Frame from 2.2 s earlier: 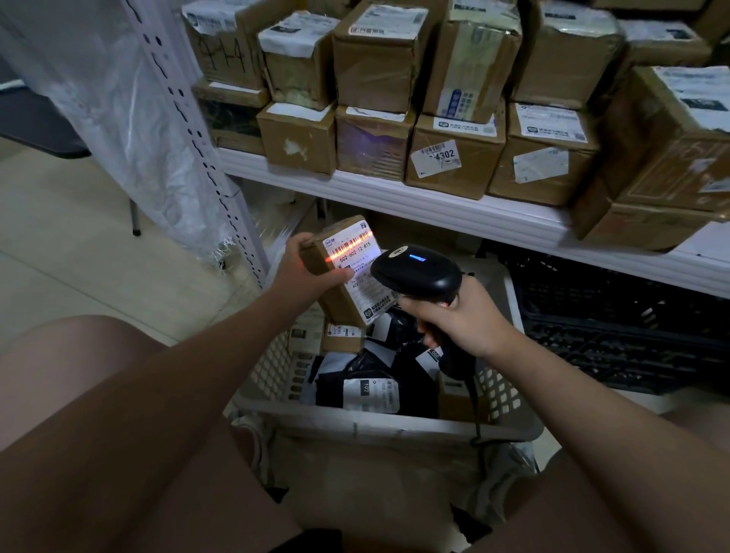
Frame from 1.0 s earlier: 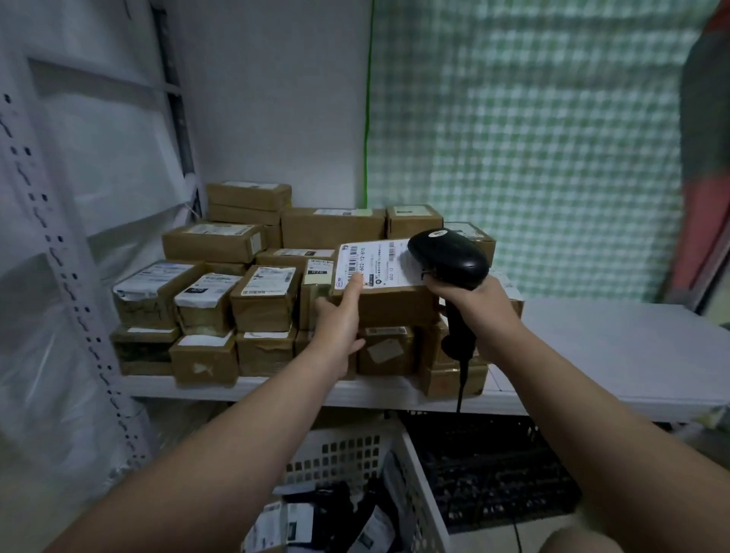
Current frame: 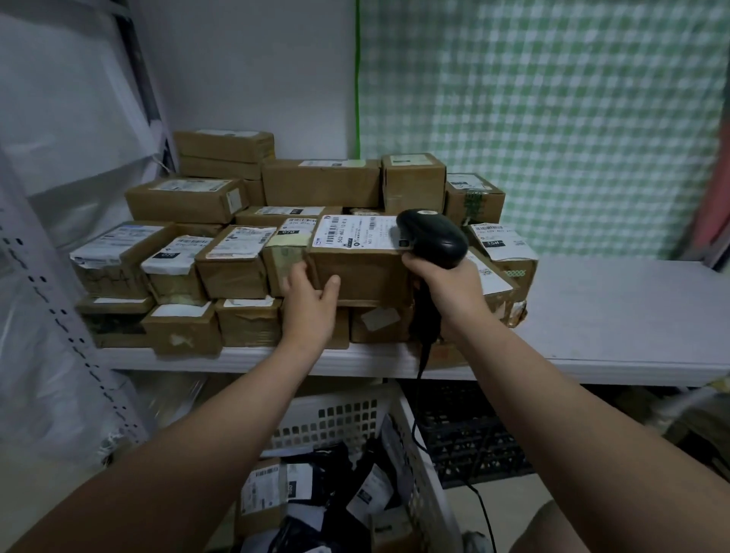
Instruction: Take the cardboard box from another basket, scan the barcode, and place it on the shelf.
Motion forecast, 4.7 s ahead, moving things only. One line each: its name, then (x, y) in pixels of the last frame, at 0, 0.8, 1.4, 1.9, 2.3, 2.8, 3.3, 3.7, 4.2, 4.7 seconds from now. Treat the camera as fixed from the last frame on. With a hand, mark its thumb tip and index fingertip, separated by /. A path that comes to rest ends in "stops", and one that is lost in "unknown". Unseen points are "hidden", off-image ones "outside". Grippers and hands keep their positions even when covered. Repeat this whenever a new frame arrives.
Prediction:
black handheld barcode scanner: (431, 245) (377, 386) (380, 452) (376, 458) (380, 454) (352, 421) (333, 372) (344, 362) (312, 408) (308, 412)
large cardboard box with white label: (359, 258) (381, 265) stops
cardboard box with red 4-2-14 marking: (394, 530) (394, 530) (394, 530) (360, 552) (364, 541) (287, 458) (259, 385) (254, 388) (230, 404) (222, 402)
left hand: (334, 275)/(309, 262) (315, 384)/(316, 360) (310, 512)/(308, 502) (384, 550)/(346, 531) (385, 540)/(346, 531) (296, 487)/(263, 456) (228, 392)/(250, 383) (252, 422)/(243, 396) (243, 428)/(202, 404) (236, 427)/(194, 404)
right hand: (402, 255)/(415, 247) (370, 417)/(374, 415) (378, 472)/(392, 479) (374, 484)/(378, 476) (378, 479)/(382, 472) (339, 438)/(349, 431) (297, 397)/(306, 371) (312, 387)/(318, 369) (284, 424)/(300, 456) (280, 431)/(287, 441)

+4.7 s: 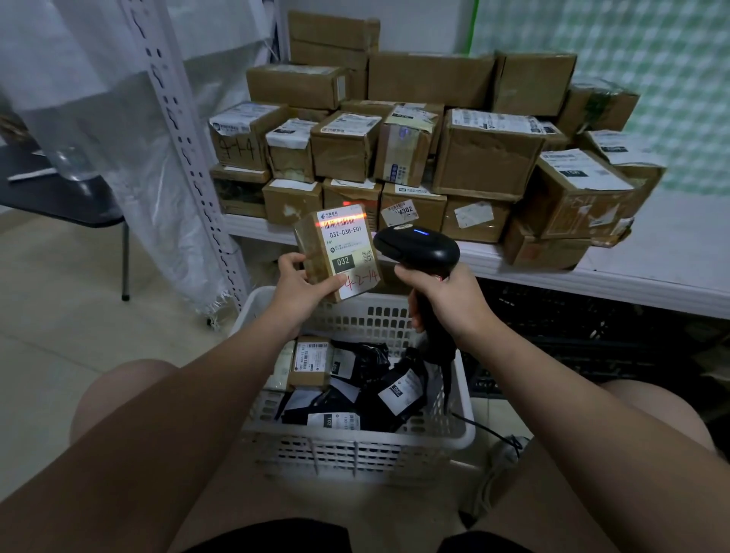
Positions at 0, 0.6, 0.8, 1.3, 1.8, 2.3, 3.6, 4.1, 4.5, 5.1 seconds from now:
black handheld barcode scanner: (422, 257) (460, 110) (486, 33) (477, 32) (471, 22) (385, 230) (357, 326) (377, 311) (410, 261) (412, 242)
cardboard box with red 4-2-14 marking: (339, 251) (363, 121) (365, 64) (389, 71) (383, 75) stops
small cardboard box with 56-4-4402 sticker: (310, 363) (310, 363) (310, 363) (310, 363) (310, 363) (310, 363) (314, 366) (323, 307) (359, 261) (357, 267)
left hand: (345, 277)/(309, 257) (357, 143)/(317, 122) (367, 52)/(318, 62) (393, 55)/(360, 26) (402, 64)/(402, 34) (326, 243)/(326, 239) (321, 372)/(313, 340) (310, 300)/(297, 305) (337, 262)/(333, 275) (360, 264)/(317, 236)
right hand: (396, 269)/(401, 278) (426, 125)/(428, 106) (451, 31)/(451, 49) (450, 31)/(450, 53) (442, 23)/(444, 42) (369, 250)/(371, 258) (347, 338)/(347, 343) (348, 319)/(353, 322) (370, 277)/(377, 258) (383, 270)/(387, 253)

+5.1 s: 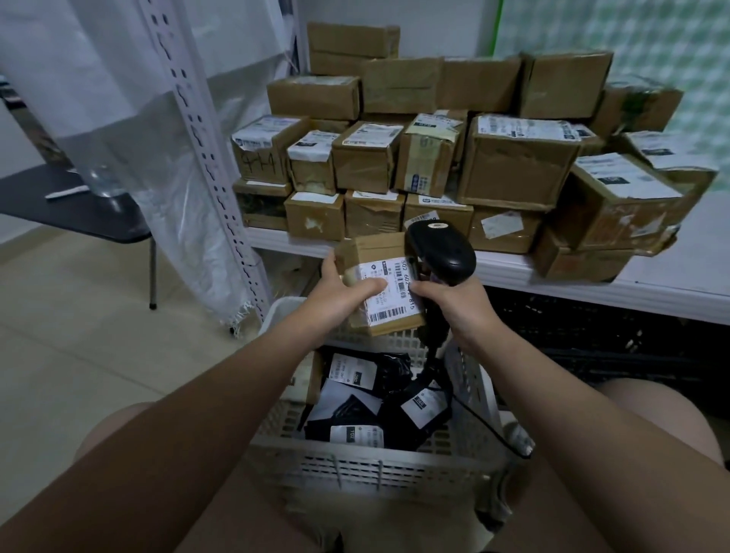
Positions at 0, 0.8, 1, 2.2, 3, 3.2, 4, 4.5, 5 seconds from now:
black handheld barcode scanner: (440, 258) (427, 285) (414, 297) (443, 203) (381, 84) (380, 101) (381, 118) (374, 117) (372, 157)
small cardboard box with 56-4-4402 sticker: (382, 284) (347, 275) (337, 273) (356, 184) (292, 89) (297, 98) (321, 97) (317, 102) (317, 110)
left hand: (386, 280)/(340, 250) (348, 282)/(314, 280) (336, 284)/(308, 282) (337, 199)/(298, 180) (290, 83)/(250, 114) (313, 101)/(253, 108) (318, 121)/(290, 69) (334, 125)/(290, 82) (314, 170)/(290, 139)
right hand: (410, 286)/(413, 269) (406, 304)/(414, 312) (395, 316)/(404, 324) (407, 232)/(427, 190) (352, 90)/(360, 79) (354, 105)/(363, 100) (354, 127)/(368, 120) (352, 128)/(365, 119) (351, 179)/(356, 175)

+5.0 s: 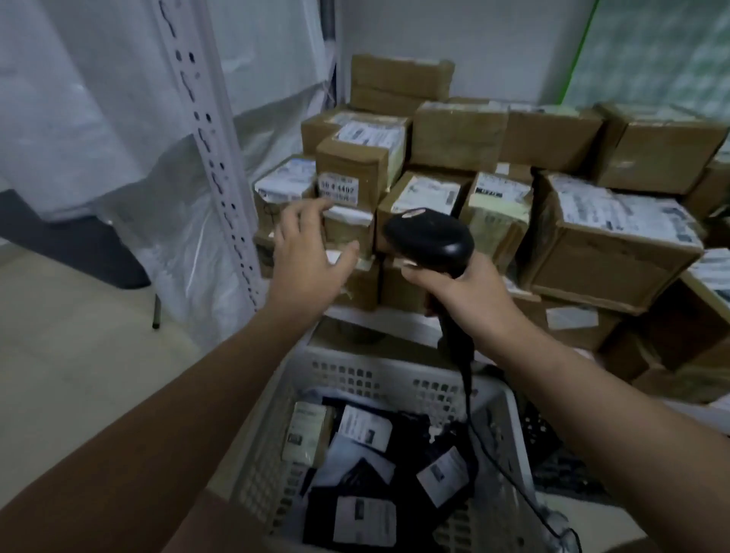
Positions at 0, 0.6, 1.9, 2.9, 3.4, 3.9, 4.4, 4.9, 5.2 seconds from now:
black handheld barcode scanner: (432, 246) (375, 407) (388, 419) (491, 363) (465, 391) (473, 401) (481, 404) (486, 409) (483, 401)
small yellow-taped box with pale label: (308, 433) (311, 423) (339, 409) (418, 361) (382, 358) (376, 357) (377, 352) (380, 342) (383, 343)
left hand: (355, 244)/(328, 205) (330, 435)/(308, 412) (356, 438)/(317, 393) (415, 393)/(392, 349) (395, 385)/(368, 351) (388, 386)/(358, 347) (391, 382)/(362, 349) (392, 376)/(358, 330) (394, 376)/(360, 330)
right hand: (403, 271)/(409, 264) (365, 425)/(370, 433) (375, 435)/(379, 435) (456, 380)/(459, 356) (438, 406)/(444, 403) (443, 413)/(451, 416) (447, 423)/(461, 416) (453, 430)/(466, 421) (454, 421)/(458, 411)

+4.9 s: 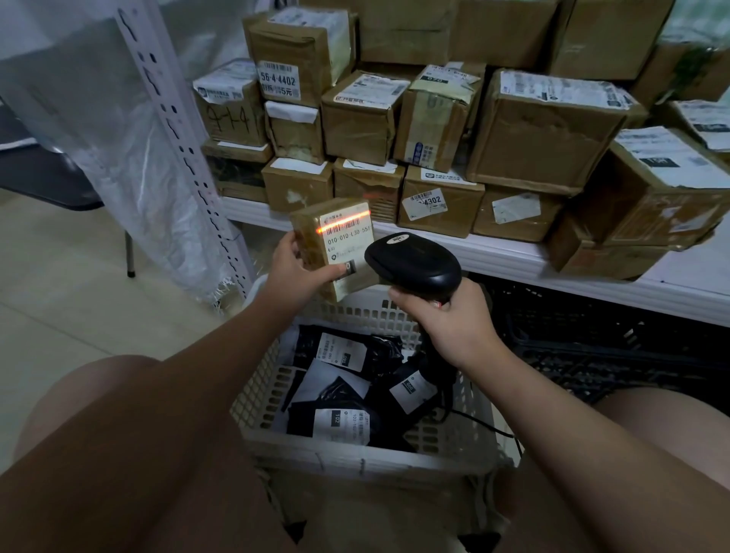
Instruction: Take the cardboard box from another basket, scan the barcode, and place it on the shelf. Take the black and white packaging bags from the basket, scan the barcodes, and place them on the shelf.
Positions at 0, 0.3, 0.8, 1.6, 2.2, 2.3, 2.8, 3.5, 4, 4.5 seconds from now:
black handheld barcode scanner: (416, 269) (418, 269) (415, 272) (418, 276) (432, 259) (456, 231) outside (465, 22) (447, 219) (506, 370)
small yellow-taped box with pale label: (336, 247) (340, 249) (341, 250) (341, 267) (357, 261) (363, 232) outside (380, 42) (374, 49) (374, 49)
left hand: (343, 269)/(311, 232) (346, 271)/(314, 233) (346, 275)/(314, 232) (343, 289)/(321, 263) (347, 266)/(321, 243) (346, 238)/(324, 218) outside (394, 26)/(367, 0) (401, 173)/(380, 136) (464, 406)/(436, 381)
right hand: (388, 293)/(397, 279) (391, 288)/(396, 282) (391, 291)/(402, 299) (391, 292)/(399, 294) (403, 281)/(405, 260) (421, 255)/(426, 230) outside (431, 22)/(434, 28) (431, 246)/(439, 252) (503, 397)/(512, 398)

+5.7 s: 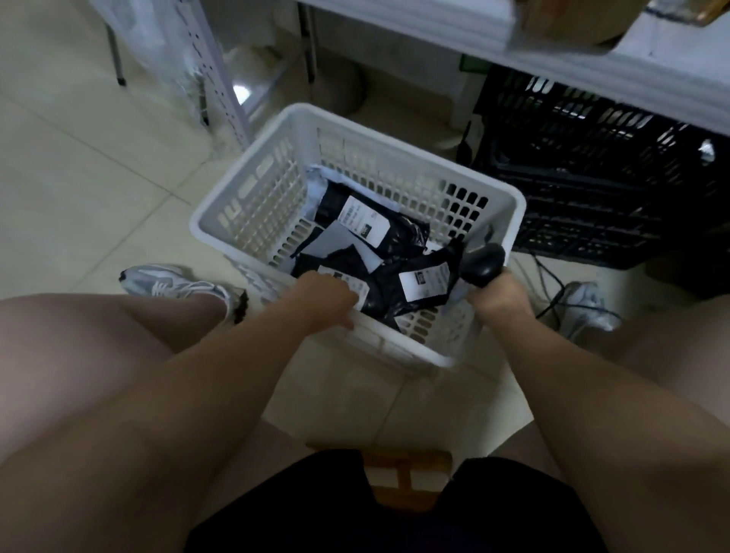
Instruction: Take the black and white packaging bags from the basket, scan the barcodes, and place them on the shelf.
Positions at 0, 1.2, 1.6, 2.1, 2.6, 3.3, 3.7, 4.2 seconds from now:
black handheld barcode scanner: (482, 266) (554, 218) (569, 226) (605, 197) outside outside outside outside
white plastic basket: (359, 234) (467, 265) stops
black packaging bag with white 060 label: (370, 223) (453, 228) (448, 234) (463, 217) (650, 129) (625, 126) (599, 148) (666, 28)
left hand: (356, 319)/(347, 300) (468, 242)/(468, 226) (486, 235)/(496, 228) (466, 236)/(465, 228) outside (661, 95)/(661, 78) (661, 74)/(683, 61) (708, 61)/(699, 46)
right hand: (469, 287)/(478, 279) (554, 243)/(569, 242) (566, 246)/(566, 251) (596, 223)/(615, 219) outside outside (692, 125)/(707, 95) outside

